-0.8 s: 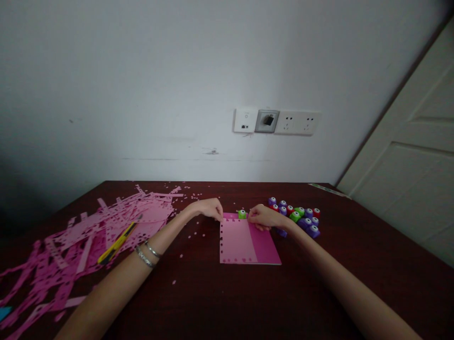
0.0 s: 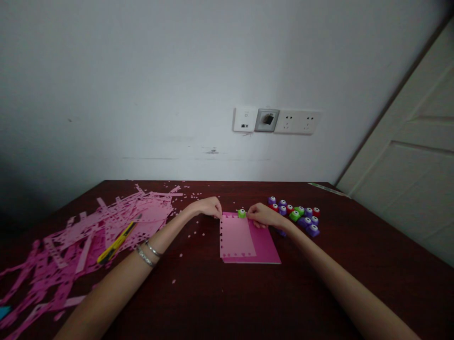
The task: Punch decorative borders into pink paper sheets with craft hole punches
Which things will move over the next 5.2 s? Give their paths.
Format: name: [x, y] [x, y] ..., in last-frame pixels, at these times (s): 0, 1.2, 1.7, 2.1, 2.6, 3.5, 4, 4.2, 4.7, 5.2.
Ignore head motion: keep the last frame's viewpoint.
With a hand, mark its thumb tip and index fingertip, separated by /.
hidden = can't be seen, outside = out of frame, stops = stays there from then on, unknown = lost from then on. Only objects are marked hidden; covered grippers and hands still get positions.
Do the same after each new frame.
light pink punched paper sheet: [237, 237] [242, 230] [242, 230] [242, 229] [235, 236] [236, 236] [236, 236] [236, 237] [236, 236] [237, 240]
left hand: [222, 219]/[220, 220] [262, 271]/[249, 233] [258, 268]/[247, 234] [257, 266]/[248, 231] [241, 210]/[235, 217] [243, 215]/[237, 216] [240, 215]/[236, 217] [239, 214]/[238, 218] [237, 215]/[236, 217] [247, 226]/[236, 213]
right hand: [246, 215]/[253, 223] [249, 219]/[239, 208] [248, 218]/[241, 213] [248, 217]/[241, 212] [245, 212]/[251, 219] [245, 212]/[255, 214] [245, 213]/[255, 216] [244, 213]/[255, 216] [245, 215]/[255, 217] [247, 213]/[248, 209]

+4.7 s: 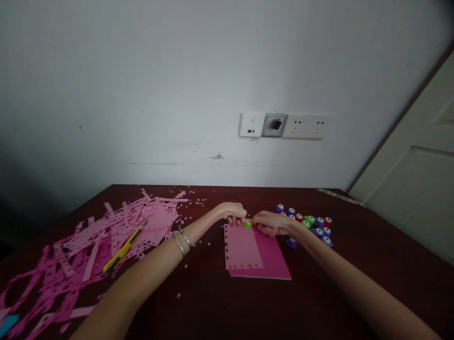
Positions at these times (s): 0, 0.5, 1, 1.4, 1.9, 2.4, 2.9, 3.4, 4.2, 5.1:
light pink punched paper sheet: [243, 246] [243, 251] [244, 243] [244, 244] [245, 244] [242, 245] [243, 247] [246, 233] [243, 224] [253, 214]
green craft punch: [248, 224] [249, 224] [247, 224] [253, 217] [307, 235] [318, 256] stops
left hand: [244, 224]/[242, 225] [254, 237]/[243, 222] [263, 286]/[248, 246] [261, 288]/[249, 246] [260, 281]/[250, 247] [232, 234]/[229, 223] [225, 229]/[224, 230] [233, 210]/[232, 211] [234, 208]/[232, 209] [238, 215]/[238, 217]
right hand: [252, 224]/[262, 226] [254, 222]/[255, 218] [250, 227]/[244, 218] [256, 220]/[250, 209] [307, 239]/[304, 221] [319, 258]/[315, 240] [282, 244]/[276, 242] [265, 228]/[257, 224] [262, 226]/[259, 220] [270, 218]/[268, 218]

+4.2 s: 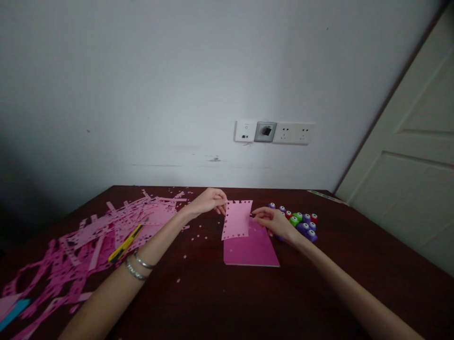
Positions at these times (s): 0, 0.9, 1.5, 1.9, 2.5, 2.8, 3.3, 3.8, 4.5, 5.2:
light pink punched paper sheet: [237, 219] [246, 209] [248, 219] [247, 240] [247, 244] stops
red craft punch: [261, 214] [261, 214] [261, 214] [261, 214] [261, 214] [261, 214] [253, 204] [244, 193] [235, 199] [231, 195]
red craft punch: [273, 214] [273, 214] [273, 214] [273, 214] [273, 214] [273, 214] [272, 212] [263, 196] [254, 200] [246, 201]
left hand: [229, 203]/[227, 204] [232, 209]/[232, 212] [234, 224]/[232, 227] [234, 239]/[230, 244] [228, 226]/[222, 232] [240, 212]/[237, 214] [265, 216]/[261, 212] [241, 195]/[248, 193] [231, 199]/[243, 197] [229, 196]/[236, 191]
right hand: [254, 220]/[252, 215] [260, 212]/[259, 213] [259, 216]/[258, 216] [258, 237]/[256, 235] [263, 232]/[262, 230] [281, 220]/[281, 220] [275, 216]/[270, 214] [267, 199]/[259, 194] [258, 202]/[250, 199] [246, 193]/[244, 194]

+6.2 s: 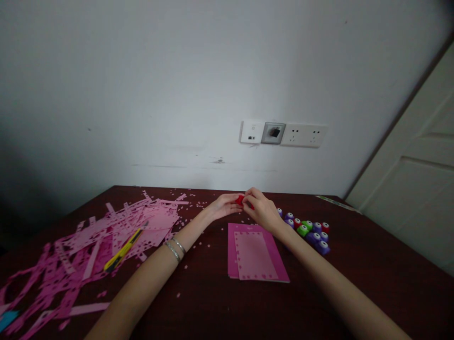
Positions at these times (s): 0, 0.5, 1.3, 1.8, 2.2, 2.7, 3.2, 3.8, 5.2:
red craft punch: [240, 200] [241, 196] [246, 195] [248, 195] [249, 196] [245, 196] [239, 187] [225, 181] hidden
left hand: [238, 198]/[244, 198] [238, 194]/[241, 194] [242, 192]/[245, 194] [245, 195]/[248, 195] [245, 195]/[249, 195] [240, 193]/[243, 194] [235, 185]/[239, 185] [228, 183]/[225, 177] [236, 191]/[233, 183]
right hand: [245, 204]/[244, 205] [247, 205]/[245, 204] [249, 202]/[247, 200] [252, 203]/[248, 203] [251, 202]/[250, 201] [253, 200]/[251, 199] [247, 204]/[246, 204] [229, 209]/[222, 205] [251, 197]/[245, 190]

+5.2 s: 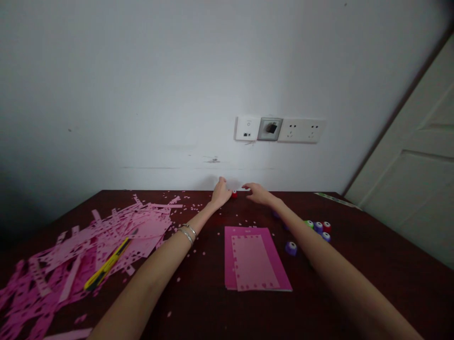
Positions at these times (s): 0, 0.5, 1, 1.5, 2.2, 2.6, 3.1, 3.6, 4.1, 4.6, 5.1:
green craft punch: [319, 263] [319, 263] [319, 263] [319, 263] [319, 263] [319, 263] [319, 263] [319, 263] [319, 263] [319, 263] [266, 208]
purple craft punch: [275, 213] [278, 213] [253, 194] [220, 198] [224, 194] stops
purple craft punch: hidden [289, 215] [270, 198] [258, 197] [251, 195] stops
purple craft punch: [291, 248] [291, 248] [291, 248] [291, 248] [291, 248] [285, 239] [247, 210] [216, 199] [218, 198] stops
purple craft punch: [289, 226] [289, 226] [289, 226] [289, 226] [289, 226] [289, 219] [272, 215] [255, 206] [250, 200] stops
red craft punch: [298, 224] [298, 224] [298, 224] hidden hidden hidden hidden hidden hidden [296, 221] [291, 206]
left hand: [232, 192]/[229, 183] [280, 219]/[277, 213] [250, 193]/[253, 195] [222, 201]/[221, 200] [275, 228]/[266, 214] [290, 248]/[288, 239] [245, 214]/[252, 205] [218, 202]/[216, 196] [227, 196]/[223, 186] [331, 275]/[320, 257] [264, 215]/[273, 209]
right hand: [249, 197]/[242, 190] [292, 217]/[287, 217] [275, 197]/[265, 190] [257, 200]/[255, 190] [290, 225]/[279, 214] [288, 223]/[279, 215] [278, 216]/[265, 199] [255, 209]/[252, 198] [262, 201]/[260, 196] [295, 225]/[289, 221] [297, 206]/[283, 192]

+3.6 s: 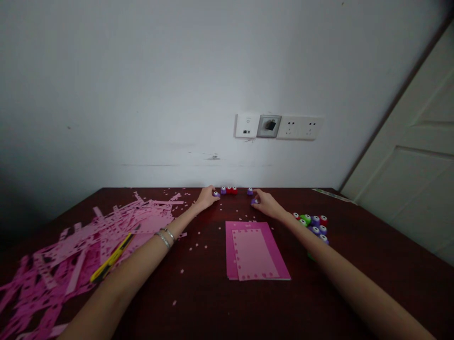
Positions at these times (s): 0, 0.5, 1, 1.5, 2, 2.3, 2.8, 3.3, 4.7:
green craft punch: [315, 253] [315, 253] [315, 253] [265, 202] [245, 204] [239, 200] [232, 196] stops
red craft punch: hidden hidden [294, 215] [289, 199] [268, 208] [266, 211] [262, 211] stops
left hand: [218, 198]/[216, 193] [227, 193]/[223, 182] [328, 264]/[318, 248] [264, 209]/[272, 204] [241, 210]/[247, 206] unknown
right hand: [255, 204]/[252, 193] [262, 197]/[260, 192] [293, 219]/[288, 215] [296, 199]/[282, 186] [274, 210]/[260, 192] [271, 209]/[257, 196] [266, 205]/[256, 199] [263, 207]/[258, 206] [261, 205]/[257, 201]

